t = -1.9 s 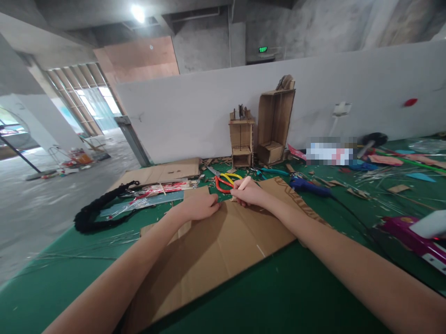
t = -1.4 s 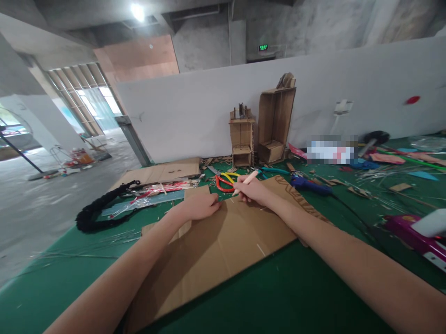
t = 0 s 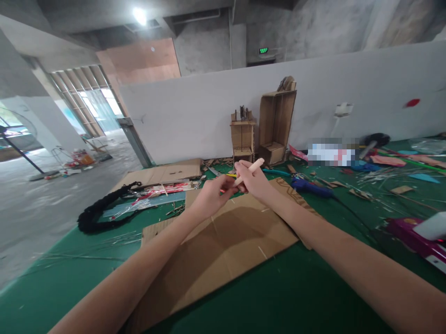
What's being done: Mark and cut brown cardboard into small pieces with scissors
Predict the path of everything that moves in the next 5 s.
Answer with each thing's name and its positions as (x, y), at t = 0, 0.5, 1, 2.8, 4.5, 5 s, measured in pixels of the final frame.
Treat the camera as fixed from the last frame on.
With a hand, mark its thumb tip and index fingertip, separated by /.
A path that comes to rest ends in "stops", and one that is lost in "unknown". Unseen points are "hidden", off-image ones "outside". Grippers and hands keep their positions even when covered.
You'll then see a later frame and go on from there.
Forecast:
large brown cardboard sheet: (212, 254) (212, 254) (218, 250) (215, 269) hidden (203, 144)
pale marker pen: (249, 172) (200, 184) stops
cardboard piece with printed pattern: (293, 202) (297, 212) (288, 195) (280, 184) (296, 186) (296, 186)
left hand: (235, 188)/(235, 187) (204, 188)/(197, 185) (224, 224)/(218, 208) (228, 229)/(219, 223) unknown
right hand: (233, 163)/(240, 177) (274, 196)/(284, 192) (276, 199)/(275, 191) (272, 194)/(272, 189) unknown

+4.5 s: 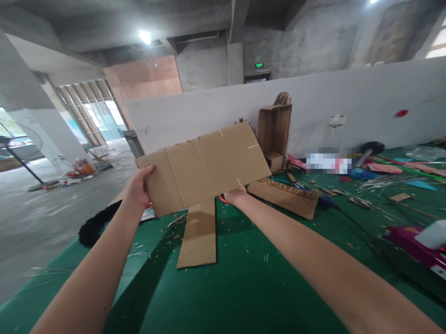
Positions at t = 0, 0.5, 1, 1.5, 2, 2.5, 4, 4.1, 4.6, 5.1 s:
large brown cardboard sheet: hidden (205, 156) (206, 178) (196, 201) (186, 174) (192, 179) (195, 182) stops
red and yellow scissors: hidden hidden (292, 172) (289, 175) (260, 196) hidden (258, 199) stops

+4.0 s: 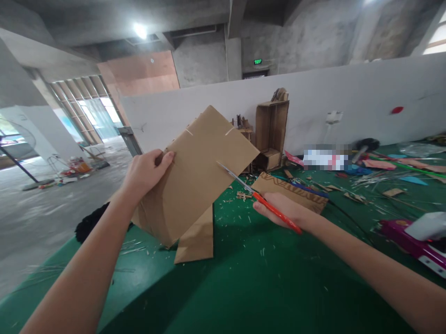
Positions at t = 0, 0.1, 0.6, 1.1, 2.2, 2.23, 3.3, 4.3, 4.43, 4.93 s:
red and yellow scissors: (255, 194) (256, 194) (256, 195) (255, 194) (249, 199) (250, 199) (257, 194) (250, 199) stops
right hand: (252, 205)/(263, 211) (252, 203)/(263, 210) (252, 204)/(264, 211) (249, 202)/(262, 211) (246, 212)/(259, 217) (246, 211)/(258, 217) (250, 201)/(261, 213) (244, 209)/(260, 218) (245, 210)/(254, 220) (242, 208)/(249, 220)

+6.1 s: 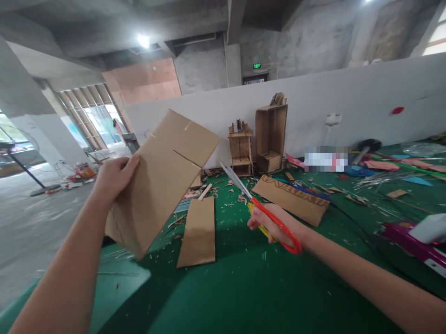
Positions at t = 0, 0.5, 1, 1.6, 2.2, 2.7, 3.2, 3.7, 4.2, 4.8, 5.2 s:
large brown cardboard sheet: (159, 181) (188, 223) (219, 176) (159, 136) (175, 134) (182, 143) (186, 141) (189, 147) (191, 143) stops
red and yellow scissors: (254, 201) (271, 186) (300, 183) (265, 192) (259, 197) stops
left hand: (139, 158)/(138, 170) (190, 180)/(177, 186) (243, 236)/(229, 246) (206, 186)/(207, 176) (208, 187)/(207, 174) (206, 184)/(209, 179) (212, 187)/(215, 181) (212, 190)/(215, 186) (217, 192)/(217, 185) (220, 195)/(220, 186) (218, 192)/(218, 185)
right hand: (249, 208)/(251, 223) (254, 201)/(247, 203) (270, 180)/(265, 177) (261, 201)/(264, 206) (255, 208)/(263, 211) (256, 208)/(266, 211) (254, 206)/(266, 210) (256, 206)/(271, 212) (256, 206)/(271, 212) (258, 209)/(269, 214) (256, 206)/(270, 216)

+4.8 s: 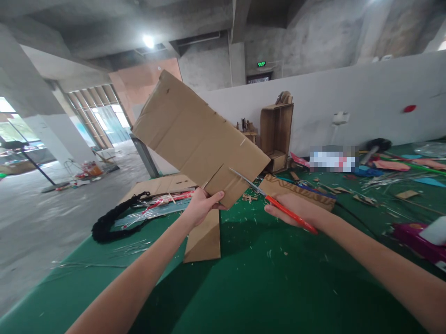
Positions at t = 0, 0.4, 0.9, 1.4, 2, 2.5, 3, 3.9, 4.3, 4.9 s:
large brown cardboard sheet: (197, 139) (199, 139) (202, 146) (201, 140) (196, 148) (161, 134) (209, 155) (216, 155) stops
red and yellow scissors: (268, 197) (267, 196) (264, 199) (265, 198) (263, 197) (264, 201) (265, 203) stops
left hand: (226, 192)/(226, 184) (224, 190)/(224, 183) (217, 183)/(216, 176) (219, 183)/(217, 174) (212, 178)/(208, 171) (182, 160)/(177, 157) (186, 162)/(187, 159) (192, 166)/(194, 159) stops
right hand: (263, 207)/(274, 213) (261, 204)/(276, 214) (260, 211)/(273, 217) (260, 207)/(274, 217) (257, 206)/(274, 216) (255, 209)/(268, 222) unknown

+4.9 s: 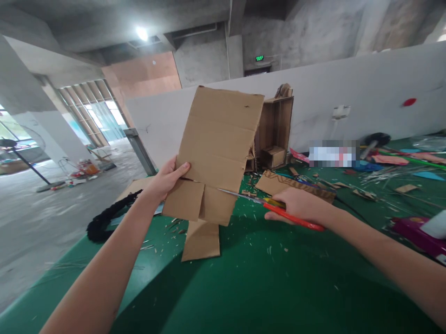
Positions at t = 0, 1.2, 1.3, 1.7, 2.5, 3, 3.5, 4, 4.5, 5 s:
large brown cardboard sheet: (217, 152) (224, 154) (225, 151) (228, 144) (232, 147) (225, 142) (203, 154) (199, 149) (182, 163) (188, 181)
red and yellow scissors: (266, 203) (265, 208) (263, 207) (264, 205) (264, 206) (260, 215) (266, 190) (251, 200) (255, 202) (255, 202)
small cardboard square: hidden hidden hidden hidden hidden (196, 213) (196, 213) (196, 213) (196, 213) (209, 216)
small cardboard square: hidden hidden hidden hidden hidden (228, 222) (228, 222) (228, 222) (228, 222) (245, 238)
left hand: (191, 165)/(193, 156) (197, 170)/(199, 160) (198, 170)/(200, 160) (200, 169)/(202, 160) (204, 169)/(206, 159) (198, 167)/(200, 159) (197, 168)/(196, 166) (187, 170)/(186, 170) (190, 177)/(186, 178) (218, 212)/(221, 196)
right hand: (264, 217)/(281, 214) (263, 220)/(276, 217) (263, 221)/(275, 216) (262, 218)/(280, 219) (259, 218)/(277, 217) (257, 223)/(275, 220) (271, 197)/(281, 196) (261, 208)/(259, 198) (254, 252)/(237, 213) (252, 266)/(234, 222)

